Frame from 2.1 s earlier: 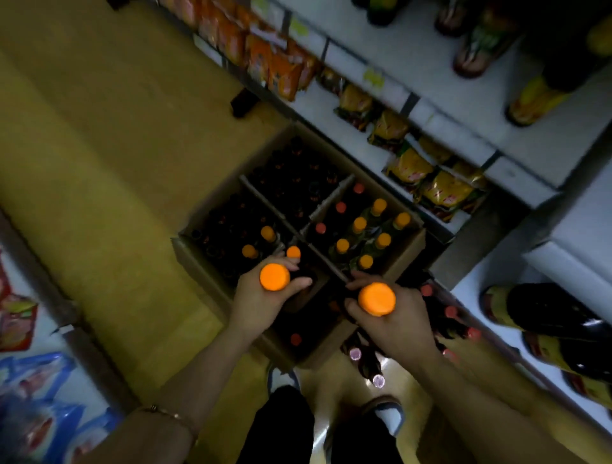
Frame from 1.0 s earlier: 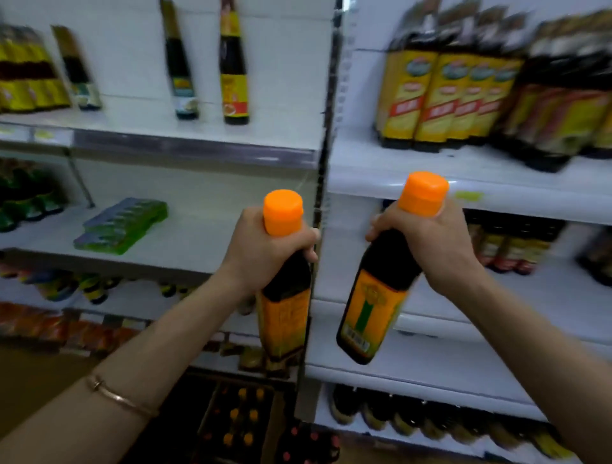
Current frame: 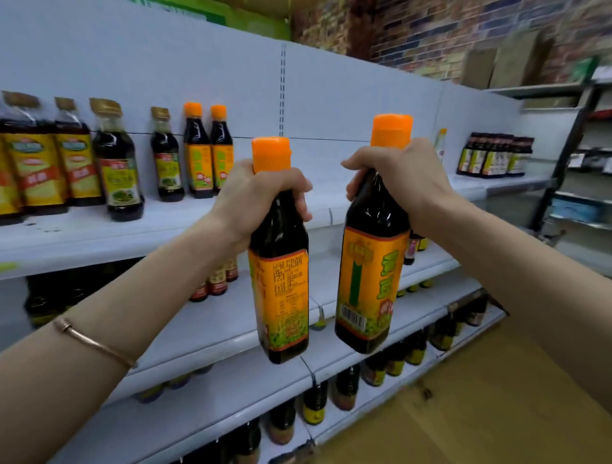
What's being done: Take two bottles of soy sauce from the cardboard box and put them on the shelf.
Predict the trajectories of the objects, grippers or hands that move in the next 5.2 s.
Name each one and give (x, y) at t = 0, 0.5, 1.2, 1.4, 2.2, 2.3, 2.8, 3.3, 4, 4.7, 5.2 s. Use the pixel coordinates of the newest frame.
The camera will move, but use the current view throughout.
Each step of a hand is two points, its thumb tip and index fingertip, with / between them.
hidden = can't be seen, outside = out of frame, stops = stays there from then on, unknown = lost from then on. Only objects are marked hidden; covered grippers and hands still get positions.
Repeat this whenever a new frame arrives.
orange-capped soy sauce bottle: (279, 258) (304, 178) (261, 147) (258, 149) (248, 154) (248, 154) (244, 155) (217, 153) (209, 153) stops
orange-capped soy sauce bottle: (376, 241) (366, 166) (289, 147) (281, 153) (268, 157) (270, 157) (272, 156) (251, 156) (228, 156) (223, 156) (228, 155)
left hand: (309, 185)/(303, 196) (319, 125)/(316, 129) (264, 115)/(263, 117) (255, 121)/(256, 124) (250, 140)/(235, 130) (248, 142)/(233, 132) (251, 187)/(230, 171) (221, 185)/(191, 164) (215, 186)/(195, 175) (215, 186)/(199, 178) (215, 188)/(188, 177)
right hand: (344, 158)/(351, 183) (348, 107)/(354, 119) (274, 109)/(280, 116) (261, 120)/(267, 127) (259, 125)/(258, 138) (266, 126)/(258, 139) (270, 177)/(261, 157) (248, 187)/(243, 170) (230, 195)/(228, 178) (225, 196)/(225, 180) (231, 194)/(226, 180)

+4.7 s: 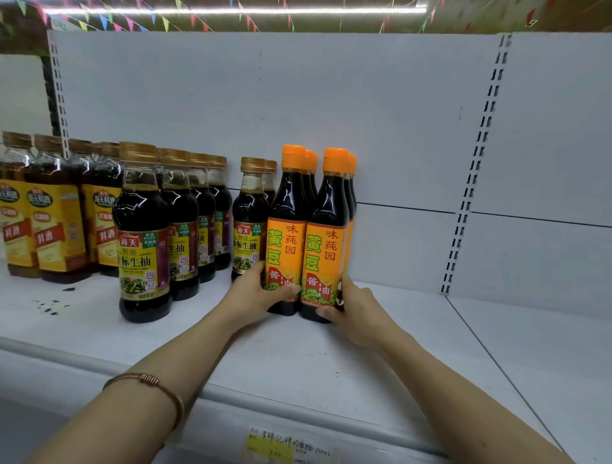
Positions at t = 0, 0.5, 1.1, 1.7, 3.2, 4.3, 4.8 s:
left hand: (298, 286)/(285, 264) (298, 288)/(273, 259) (288, 291)/(282, 274) unknown
right hand: (315, 305)/(333, 273) (323, 308)/(329, 276) (326, 290)/(333, 268) unknown

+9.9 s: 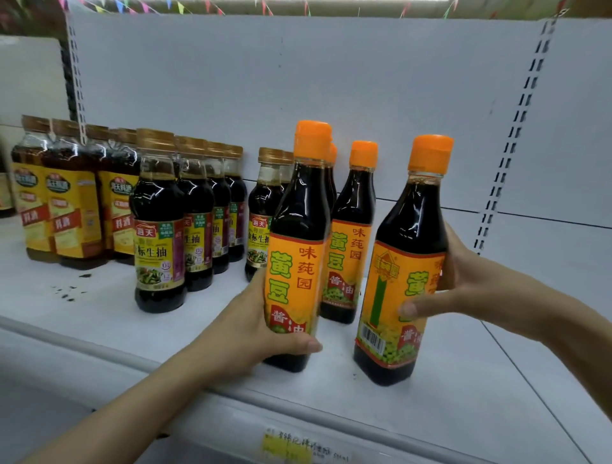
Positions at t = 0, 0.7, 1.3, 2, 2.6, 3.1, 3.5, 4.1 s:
orange-capped soy sauce bottle: (297, 251) (290, 244) (296, 241) (297, 236) (288, 261) (288, 261) hidden hidden
orange-capped soy sauce bottle: (406, 263) (380, 259) (352, 250) (351, 247) (452, 319) hidden hidden hidden
left hand: (322, 347)/(303, 268) (315, 342)/(296, 267) (318, 336)/(302, 294) (316, 331)/(304, 291) outside unknown
right hand: (398, 320)/(400, 199) (356, 344)/(366, 286) (323, 326)/(353, 255) (323, 323)/(349, 279) outside unknown

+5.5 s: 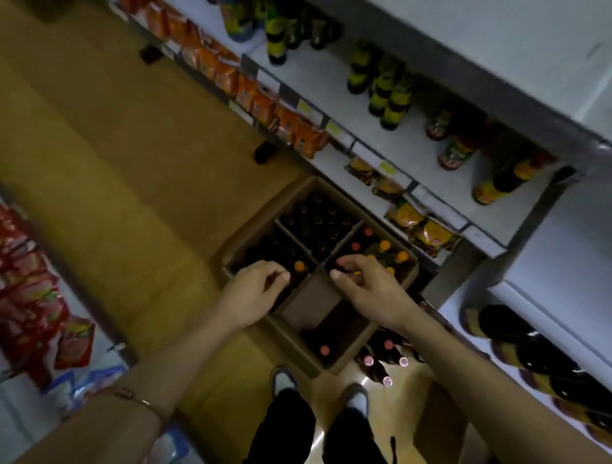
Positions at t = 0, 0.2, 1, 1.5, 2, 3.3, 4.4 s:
red-labelled soy sauce bottle: (320, 348) (320, 348) (320, 348) (322, 342) (310, 302) (320, 299) hidden
red-labelled soy sauce bottle: hidden (338, 268) (338, 268) (338, 268) hidden (357, 259) hidden
left hand: (286, 271)/(288, 275) (294, 281)/(297, 274) (319, 342)/(330, 327) (330, 347)/(328, 338) (316, 303)/(313, 296) (333, 282)/(325, 289) unknown
right hand: (333, 268)/(335, 255) (331, 273)/(334, 263) (333, 321)/(331, 314) (336, 314)/(336, 303) (330, 271)/(335, 251) (354, 235)/(364, 242) unknown

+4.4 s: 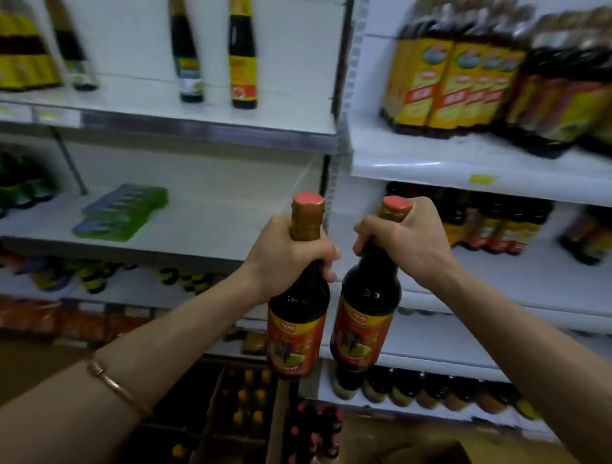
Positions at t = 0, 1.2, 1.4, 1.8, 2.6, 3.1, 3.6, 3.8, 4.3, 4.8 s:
red-labelled soy sauce bottle: (298, 297) outside outside outside outside outside outside outside outside outside
red-labelled soy sauce bottle: (369, 292) outside outside outside outside outside outside outside outside outside
left hand: (335, 253)/(329, 265) outside outside outside outside outside outside outside outside outside

